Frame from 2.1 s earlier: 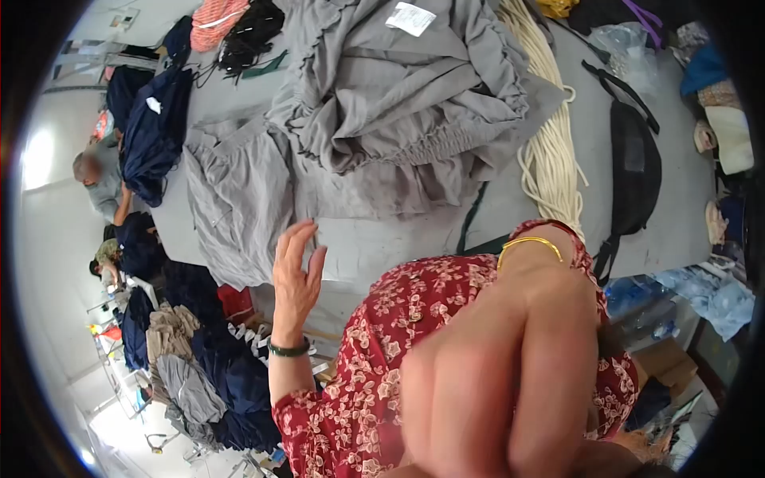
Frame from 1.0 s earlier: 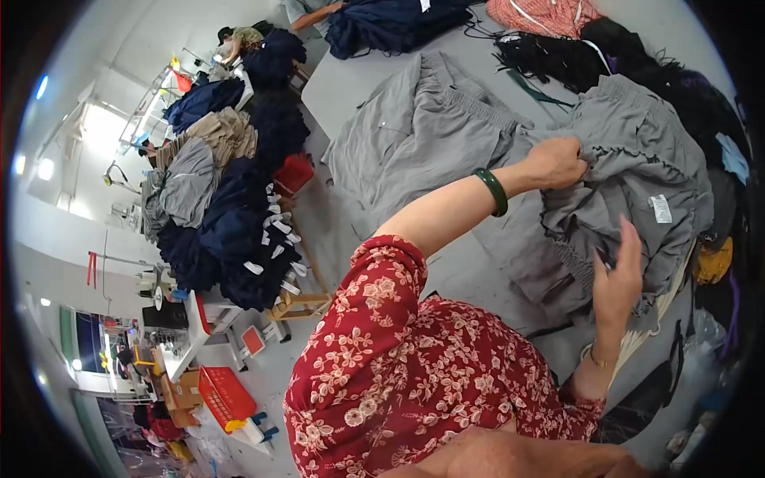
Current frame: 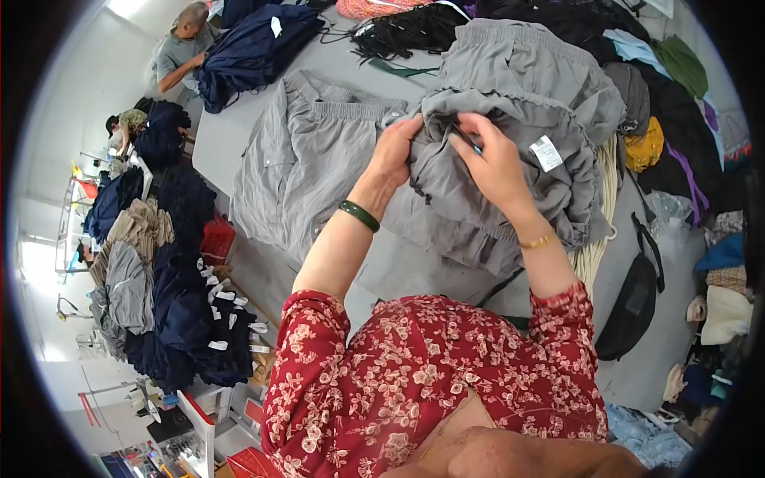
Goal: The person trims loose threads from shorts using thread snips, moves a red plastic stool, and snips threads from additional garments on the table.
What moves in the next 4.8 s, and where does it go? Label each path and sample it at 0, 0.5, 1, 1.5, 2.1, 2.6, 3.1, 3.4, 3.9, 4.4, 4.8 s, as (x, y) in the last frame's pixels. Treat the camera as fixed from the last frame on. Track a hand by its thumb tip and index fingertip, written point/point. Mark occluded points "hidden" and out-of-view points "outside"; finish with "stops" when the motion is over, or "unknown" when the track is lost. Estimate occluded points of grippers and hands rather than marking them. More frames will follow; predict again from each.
gray cargo shorts: (502, 167) (496, 168) (512, 157) (522, 169) (558, 175) (564, 170) (561, 168) (552, 175) (541, 172) (534, 169) (552, 164)
blue-handled thread snips: (470, 143) (492, 207) (553, 153) (589, 119) (569, 206) (546, 185) (562, 187) (583, 174) (561, 195) (538, 209) (525, 209)
left hand: (420, 115)/(432, 120) (414, 116)/(436, 115) (441, 133)/(420, 109) (454, 203)/(451, 196) (536, 144)/(528, 146) (527, 162)/(527, 162) (522, 214)/(515, 210) (552, 154)/(539, 135) (518, 104)/(522, 111) (519, 132)/(513, 132) (509, 156)/(507, 176)
right hand: (462, 146)/(465, 133) (467, 220)/(469, 211) (588, 62)/(585, 56) (581, 119)/(587, 107) (557, 207)/(551, 200) (559, 161)/(523, 192) (574, 162)/(545, 194) (569, 169)/(562, 161) (544, 179)/(555, 170) (526, 191)/(529, 180) (507, 201)/(513, 190)

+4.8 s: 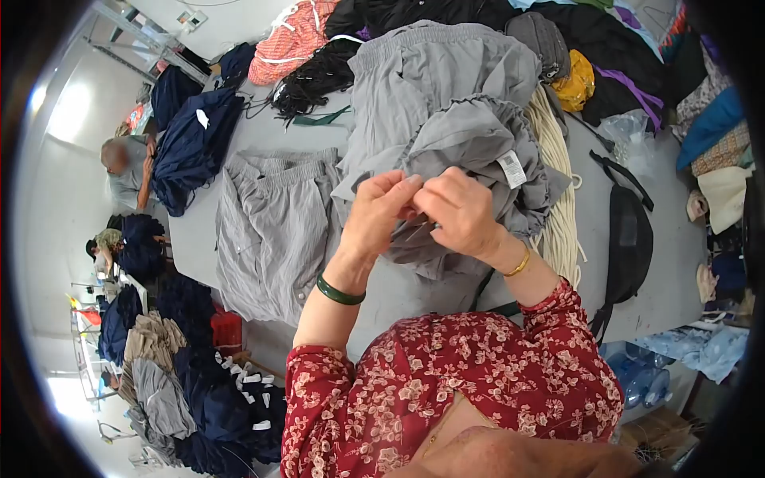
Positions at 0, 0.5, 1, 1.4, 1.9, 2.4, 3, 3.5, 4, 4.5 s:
gray cargo shorts: (454, 161) (453, 172) (455, 169) (460, 178) (429, 179) (446, 181) (437, 184) (438, 189) stops
blue-handled thread snips: (447, 214) (433, 220) (416, 196) (505, 129) (459, 106) (464, 113) (462, 191) (436, 187) (492, 145) (475, 128)
left hand: (412, 173)/(421, 191) (398, 193)/(400, 189) (405, 209)/(399, 210) (421, 141)/(415, 138) (349, 130)/(342, 131) (424, 148)/(421, 145) (401, 144)/(410, 149) (412, 162)/(420, 159) (427, 208)/(401, 218) (442, 162)/(438, 143)
right hand: (428, 214)/(424, 204) (435, 190)/(409, 225) (430, 192)/(420, 225) (491, 129)/(497, 122) (440, 111)/(440, 121) (444, 115)/(449, 128) (465, 147)/(437, 174) (432, 154)/(418, 191) (459, 152)/(462, 147) (446, 134)/(453, 147)

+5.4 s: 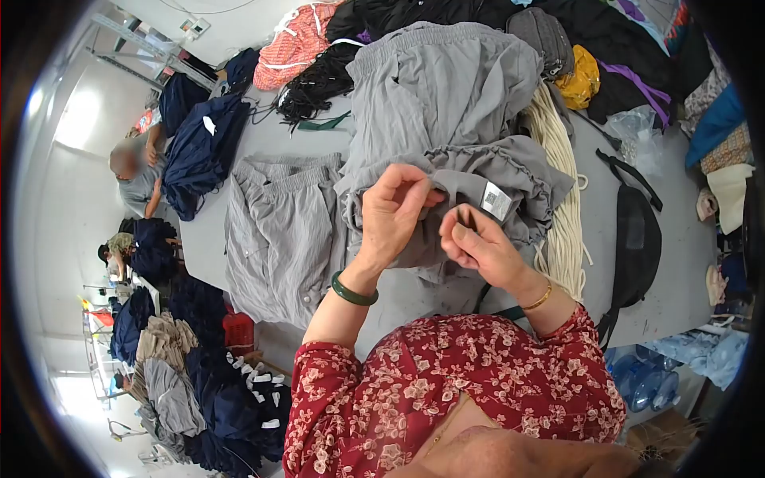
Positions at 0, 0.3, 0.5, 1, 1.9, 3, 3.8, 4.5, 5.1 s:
gray cargo shorts: (452, 197) (456, 194) (453, 194) (459, 192) (444, 207) (430, 205) (453, 226) (239, 214) (211, 206)
blue-handled thread snips: (465, 220) (444, 234) (439, 229) (440, 230) (540, 234) (492, 262) hidden hidden (231, 111)
left hand: (424, 184)/(427, 180) (412, 189)/(419, 188) (411, 197)/(417, 196) (414, 212)/(416, 214) (311, 282)/(323, 288) (344, 207)/(349, 211) (424, 325)/(427, 302) (66, 282)/(60, 276) (109, 156)/(102, 149)
right hand: (457, 226)/(449, 234) (449, 201)/(421, 235) (440, 196)/(418, 229) (437, 196)/(428, 231) (524, 232)/(517, 246) (476, 263)/(485, 253) (509, 213)/(511, 188) (363, 10)/outside (223, 144)/(240, 141)

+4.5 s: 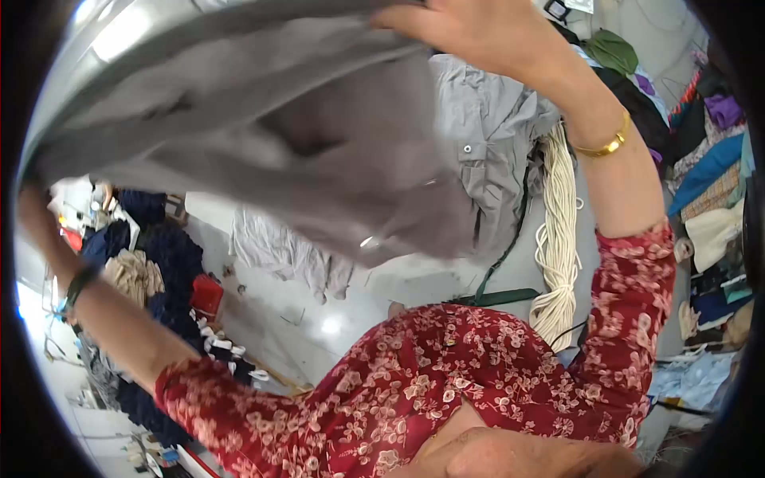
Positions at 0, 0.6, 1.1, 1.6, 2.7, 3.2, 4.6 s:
gray cargo shorts: (287, 125) (233, 132) (285, 197) stops
gray cargo shorts: (490, 131) (490, 131) (486, 115) (485, 140) (466, 127) (467, 116) (453, 119)
blue-handled thread snips: hidden (325, 28) (537, 215) (494, 234) (496, 110) hidden (521, 87)
left hand: (56, 146)/(52, 138) (151, 48)/(147, 38) (484, 212)/(483, 183) (466, 189)/(461, 184) (472, 167)/(469, 153) (479, 197)/(478, 187) (402, 173)/(393, 164)
right hand: outside (307, 51)/(319, 58) (518, 217)/(528, 214) (483, 236)/(492, 226) (482, 114)/(491, 121) (504, 124)/(514, 130) (495, 89)/(498, 85)

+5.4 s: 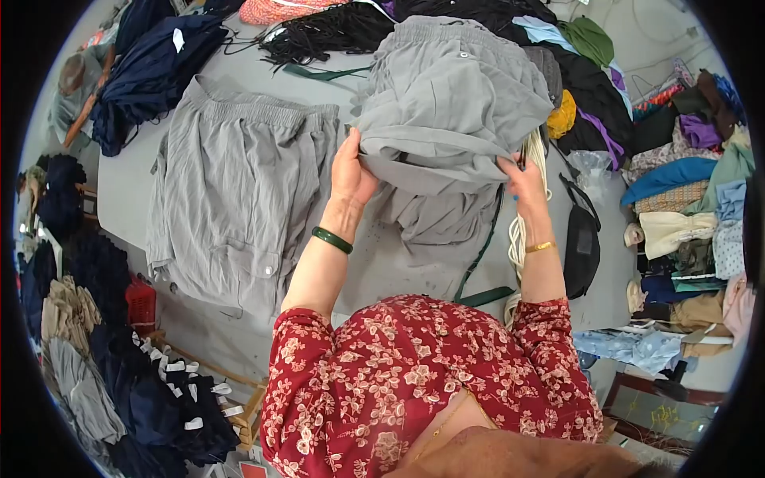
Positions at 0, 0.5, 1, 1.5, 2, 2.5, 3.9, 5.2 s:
gray cargo shorts: (448, 114) (446, 116) (434, 128) (432, 133) (437, 145) (438, 144) (435, 143) (477, 114)
blue-handled thread snips: (521, 160) (454, 193) (442, 243) (426, 234) (462, 232) (449, 241) hidden (624, 143)
left hand: (354, 128)/(373, 122) (353, 151)/(356, 146) (405, 200)/(414, 202) (405, 217)/(409, 227) (420, 239)/(416, 245) (409, 234)/(414, 237) (430, 244)/(421, 241) (333, 163)/(330, 158)
right hand: (501, 161)/(505, 158) (448, 193)/(450, 174) (445, 232)/(438, 224) (428, 224)/(433, 217) (439, 234)/(448, 236) (436, 240)/(440, 233) (509, 401)/(487, 407) (614, 126)/(610, 126)

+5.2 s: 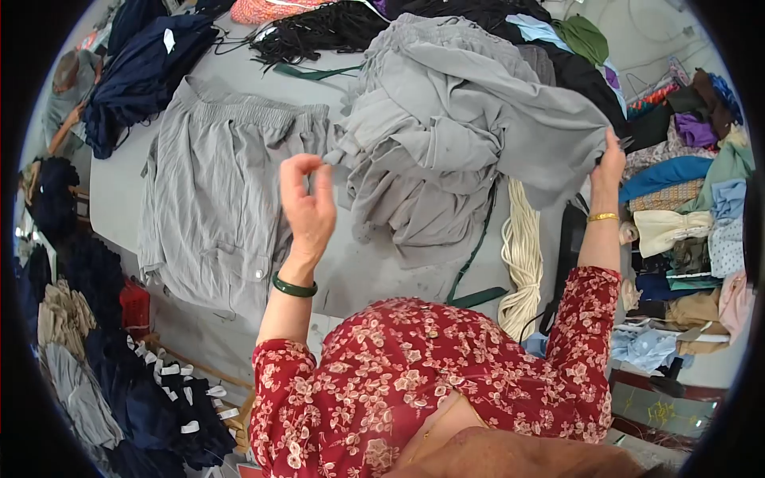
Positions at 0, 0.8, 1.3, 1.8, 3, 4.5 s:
gray cargo shorts: (472, 114) (575, 77) (442, 106) (479, 131) (459, 120) (448, 102)
blue-handled thread snips: (623, 143) hidden hidden (554, 184) hidden (477, 132)
left hand: (322, 166)/(319, 161) (356, 90)/(351, 80) (347, 169)/(347, 154) (512, 185)/(512, 187) (407, 113)/(399, 119) (441, 136)/(445, 132)

